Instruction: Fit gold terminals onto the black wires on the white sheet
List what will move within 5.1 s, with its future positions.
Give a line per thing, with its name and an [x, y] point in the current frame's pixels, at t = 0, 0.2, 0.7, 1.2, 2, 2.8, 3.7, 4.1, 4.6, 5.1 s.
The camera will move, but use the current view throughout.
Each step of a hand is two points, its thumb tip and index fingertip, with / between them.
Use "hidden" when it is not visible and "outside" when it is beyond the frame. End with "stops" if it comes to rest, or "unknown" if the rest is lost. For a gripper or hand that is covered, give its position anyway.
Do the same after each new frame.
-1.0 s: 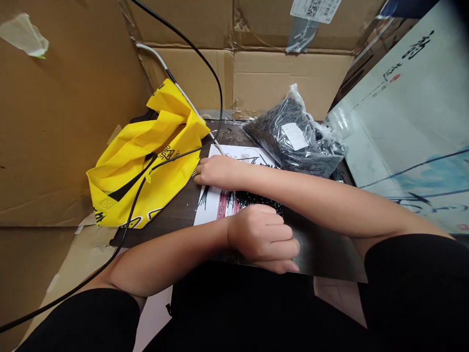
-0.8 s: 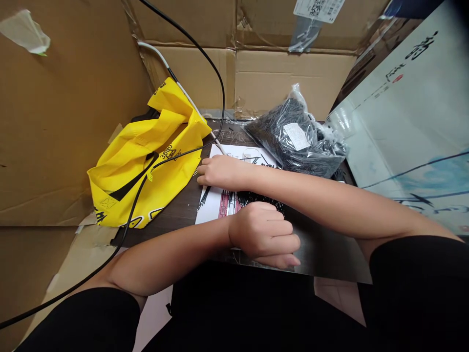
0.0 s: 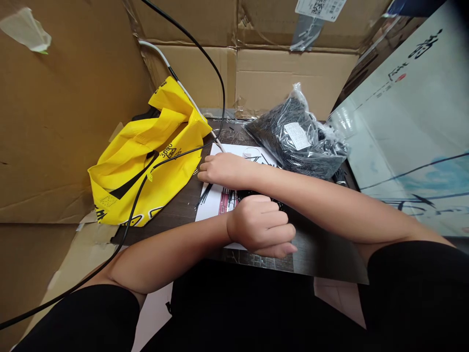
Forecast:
black wire with gold terminal: hidden [218, 174] [273, 167] [263, 159] [262, 164] [271, 168] [275, 174] stops
left hand: [296, 253]/[283, 232] [282, 228]/[275, 210] [269, 175]/[270, 170] [261, 164]/[263, 164] [264, 167]/[264, 169] [270, 172]/[271, 171] [272, 178]/[275, 174] [272, 179]/[274, 175] [274, 182]/[278, 176] [272, 182]/[278, 176]
right hand: [208, 179]/[208, 181] [220, 170]/[221, 173] [279, 168]/[274, 168] [310, 145]/[309, 151] [306, 147]/[305, 156] [323, 146]/[318, 141] [283, 178]/[277, 173] [282, 178]/[278, 173] [279, 179]/[278, 170] [281, 177]/[275, 168]

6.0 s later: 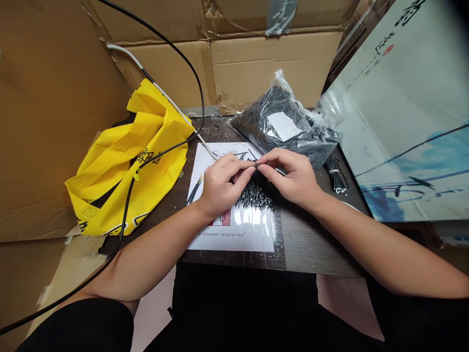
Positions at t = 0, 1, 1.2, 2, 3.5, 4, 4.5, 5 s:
black wire with gold terminal: [256, 166] [252, 155] [252, 154] [223, 156] hidden hidden hidden hidden
black wire with gold terminal: hidden hidden hidden hidden [242, 155] [257, 166] [250, 156] [240, 147]
left hand: [253, 171]/[256, 165] [231, 154]/[242, 166] [231, 156]/[242, 168] [286, 262]/[253, 238] [234, 160]/[231, 153] [253, 172]/[254, 170] [242, 163]/[253, 159] [234, 157]/[239, 148]
right hand: [261, 169]/[258, 165] [259, 164]/[268, 165] [262, 165]/[271, 165] [233, 159]/[231, 158] [252, 160]/[236, 126] [264, 159]/[251, 146] [299, 141]/[298, 142] [293, 138]/[291, 137]

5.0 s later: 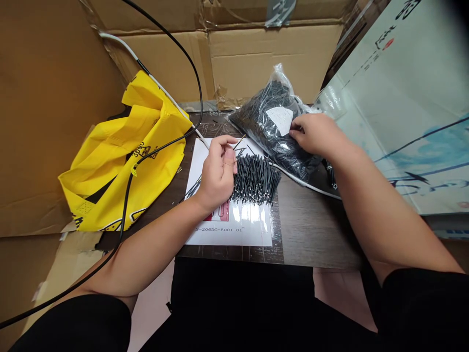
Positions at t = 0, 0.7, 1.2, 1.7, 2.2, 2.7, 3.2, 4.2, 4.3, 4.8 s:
black wire with gold terminal: [239, 142] [238, 149] [261, 167] [261, 171] [262, 172] [263, 175] stops
left hand: [232, 152]/[237, 142] [233, 153]/[238, 150] [256, 171]/[260, 168] [258, 175]/[261, 172] [259, 176]/[261, 171] [259, 178]/[262, 173] [259, 177]/[264, 172] [260, 180]/[263, 174] [260, 180]/[263, 174] [252, 182]/[260, 168]
right hand: [292, 133]/[290, 133] [306, 105]/[299, 107] [271, 172]/[264, 166] [270, 177]/[262, 172] [270, 176]/[262, 172] [266, 180]/[265, 174] [266, 177]/[269, 176] [264, 179]/[270, 183] [265, 181]/[270, 180] [272, 177]/[272, 176]

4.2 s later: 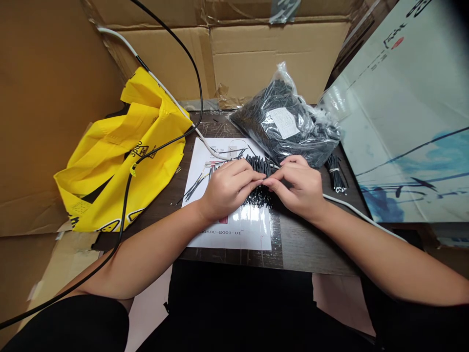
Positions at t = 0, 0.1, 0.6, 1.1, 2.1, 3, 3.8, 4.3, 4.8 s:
black wire with gold terminal: [264, 181] [265, 182] [264, 181] [267, 181] [238, 149] hidden hidden hidden hidden
black wire with gold terminal: hidden hidden hidden hidden hidden hidden [230, 141] [247, 146] [243, 150]
left hand: [261, 183]/[264, 177] [261, 183]/[264, 177] [252, 186]/[261, 170] [231, 170]/[247, 182] [242, 193]/[248, 202] [277, 282]/[252, 246] [227, 150]/[231, 142] [237, 157]/[250, 145] [236, 157]/[242, 154]
right hand: [265, 182]/[271, 186] [266, 184]/[271, 183] [273, 180]/[274, 179] [281, 176]/[281, 177] [251, 149]/[250, 146] [192, 181]/[195, 186] [236, 141]/[227, 135] [289, 137]/[289, 136] [298, 139]/[300, 140]

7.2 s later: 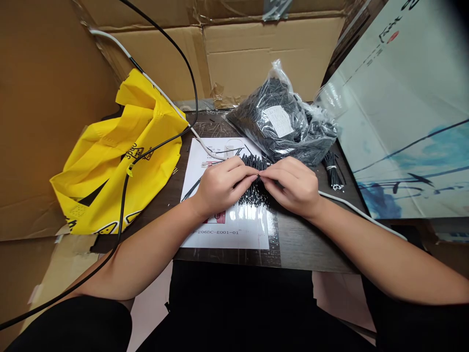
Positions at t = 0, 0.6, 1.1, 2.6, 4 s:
left hand: [253, 180]/[259, 173] [253, 181]/[260, 173] [252, 180]/[256, 173] [253, 178]/[257, 173] [276, 304]/[245, 254]
right hand: [265, 182]/[256, 177] [265, 181]/[261, 176] [265, 182]/[259, 176] [265, 179]/[262, 176] [206, 167]/[207, 170]

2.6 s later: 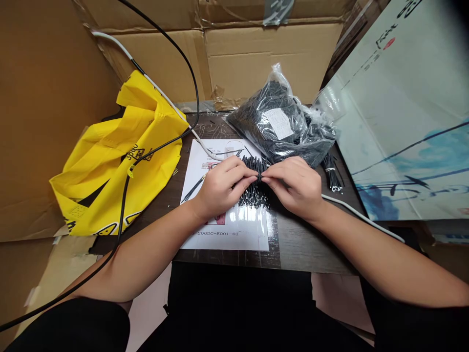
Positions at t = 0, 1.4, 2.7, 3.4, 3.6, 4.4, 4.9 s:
black wire with gold terminal: hidden hidden [245, 174] [262, 169] [261, 178] [239, 174] [238, 143]
left hand: [253, 179]/[258, 175] [277, 305]/[245, 256] [242, 181]/[240, 178] [249, 174]/[253, 172] [256, 185]/[259, 180] [244, 171]/[238, 175] [230, 149]/[218, 156]
right hand: [266, 181]/[263, 177] [207, 168]/[207, 171] [256, 140]/[241, 135] [302, 139]/[294, 130] [289, 140]/[286, 143] [299, 138]/[296, 146] [297, 140]/[296, 150]

